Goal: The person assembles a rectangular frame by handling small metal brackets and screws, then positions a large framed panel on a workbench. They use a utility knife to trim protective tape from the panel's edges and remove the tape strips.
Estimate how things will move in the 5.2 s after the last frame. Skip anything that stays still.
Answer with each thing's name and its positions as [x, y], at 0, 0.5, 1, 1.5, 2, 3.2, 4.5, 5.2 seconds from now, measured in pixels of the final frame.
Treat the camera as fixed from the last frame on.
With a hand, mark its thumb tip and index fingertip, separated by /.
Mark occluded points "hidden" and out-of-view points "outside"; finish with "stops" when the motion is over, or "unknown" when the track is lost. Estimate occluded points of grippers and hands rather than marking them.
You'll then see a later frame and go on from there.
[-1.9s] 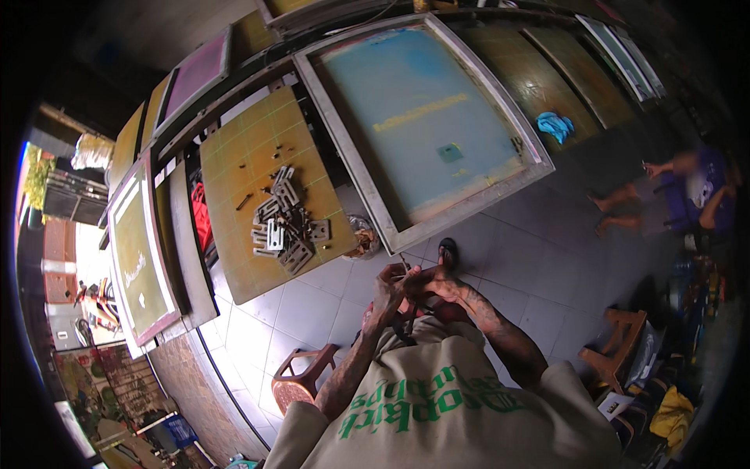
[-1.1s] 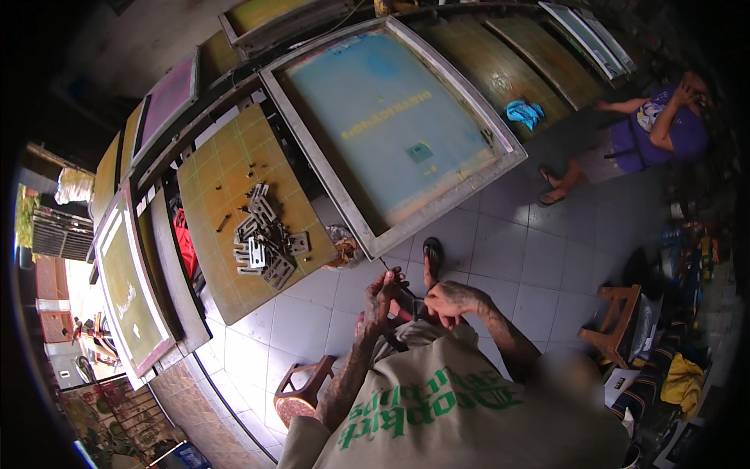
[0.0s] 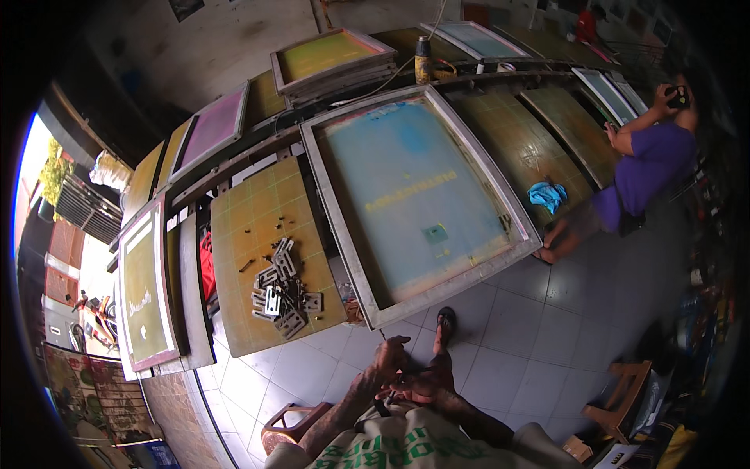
black Y-shaped socket wrench: [397, 371] [404, 365] [410, 370] [401, 374] [404, 367] [398, 378] [417, 372] [405, 376]
left hand: [405, 346]/[415, 343] [408, 340]/[404, 341] [406, 333]/[400, 340] [402, 330]/[401, 338] [403, 333]/[393, 345] [404, 332]/[399, 341] [409, 340]/[402, 347] [409, 334]/[403, 345]
right hand: [393, 378]/[390, 379] [404, 368]/[404, 362] [432, 372]/[432, 359] [392, 397]/[391, 393] [396, 382]/[398, 374] [391, 402]/[385, 384] [429, 367]/[424, 362] [403, 394]/[406, 388]

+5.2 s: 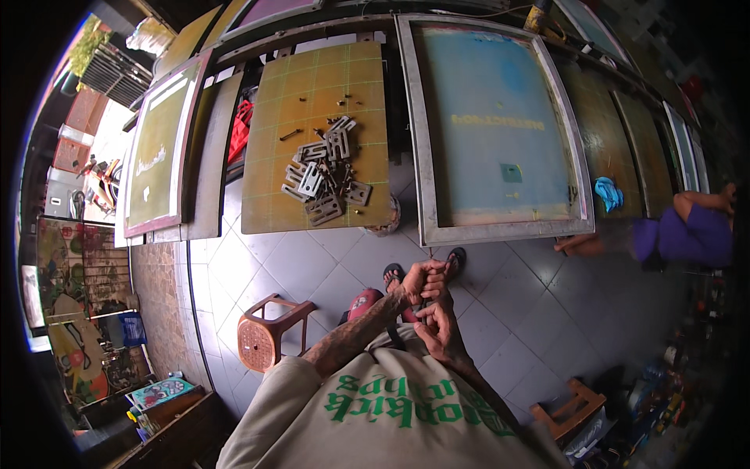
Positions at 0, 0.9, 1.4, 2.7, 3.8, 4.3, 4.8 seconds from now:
right hand: [417, 323]/[421, 319] [432, 299]/[430, 297] [443, 288]/[431, 293] [429, 303]/[421, 298] [429, 303]/[430, 292] [434, 300]/[428, 300] [442, 301]/[435, 303]

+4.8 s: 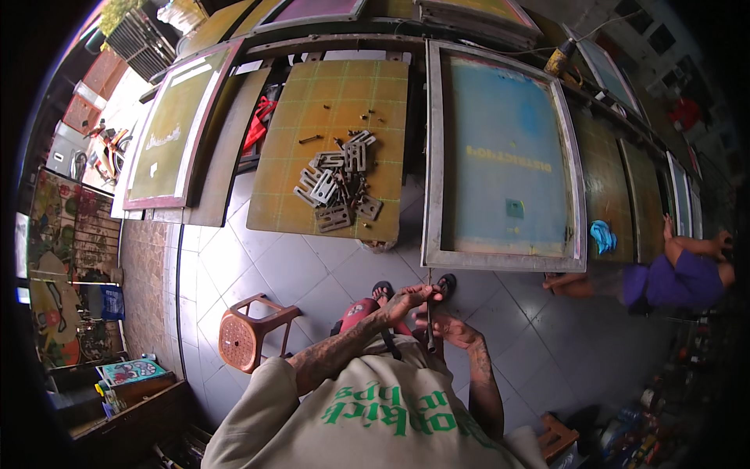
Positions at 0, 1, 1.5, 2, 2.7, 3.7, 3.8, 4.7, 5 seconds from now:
black Y-shaped socket wrench: [429, 321] [414, 331] [421, 326] [420, 328] [427, 323] [415, 325] stops
left hand: [429, 288]/[439, 292] [438, 286]/[435, 297] [438, 284]/[423, 296] [439, 290]/[421, 297] [439, 294]/[443, 298] [434, 284]/[421, 288] [437, 285]/[433, 295] stops
right hand: [433, 321]/[425, 322] [410, 347]/[420, 335] [448, 329]/[448, 330] [446, 326]/[447, 312] [437, 325]/[446, 315] [423, 337]/[418, 333] [424, 340]/[423, 334] [431, 283]/[419, 285] [427, 285]/[419, 290]

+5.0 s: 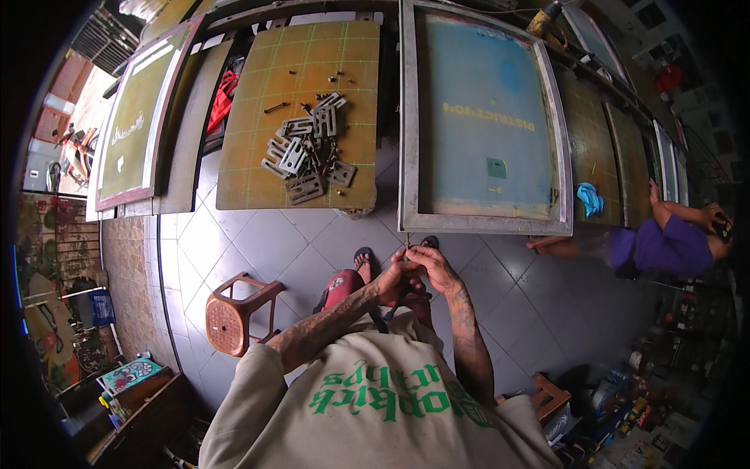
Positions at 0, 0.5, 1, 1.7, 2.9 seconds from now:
left hand: [418, 259]/[420, 267] [408, 283]/[414, 286] [406, 291]/[407, 286] [423, 301]/[413, 291] [415, 286]/[418, 283]

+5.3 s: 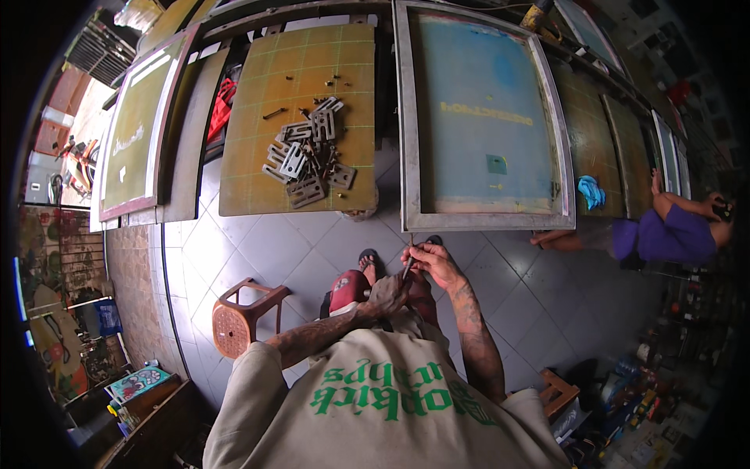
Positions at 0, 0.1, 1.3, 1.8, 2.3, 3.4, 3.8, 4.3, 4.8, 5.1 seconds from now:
black Y-shaped socket wrench: [405, 276] [405, 275] [376, 276] [374, 254] [374, 244] [373, 239] [375, 237] [376, 240] [370, 242] [370, 243]
small silver spanner: hidden hidden [416, 263] [402, 274] [395, 272] [398, 261] stops
left hand: [409, 287]/[411, 283] [407, 285]/[408, 279] [388, 279]/[392, 283] [396, 247]/[398, 247] [398, 241]/[397, 240] [400, 235]/[394, 236] [402, 234]/[396, 237] [403, 239]/[399, 240] [399, 247]/[397, 238] [395, 256]/[398, 239]
right hand: [415, 249]/[406, 254] [415, 249]/[407, 254] [417, 252]/[408, 257] [419, 253]/[407, 263] [410, 250]/[400, 257] [403, 256]/[394, 261] [410, 251]/[399, 264] [400, 258]/[393, 257] stops

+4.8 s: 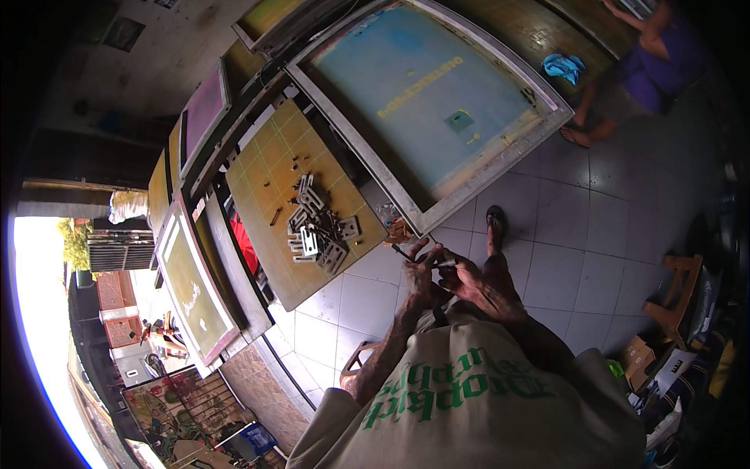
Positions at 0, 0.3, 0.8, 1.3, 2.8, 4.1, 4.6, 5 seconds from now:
left hand: [436, 249]/[432, 242] [438, 259]/[431, 243] [442, 247]/[434, 244] [439, 246]/[432, 238] [438, 250]/[432, 243] [434, 249]/[439, 240] [440, 251]/[436, 242] [450, 274]/[445, 254]

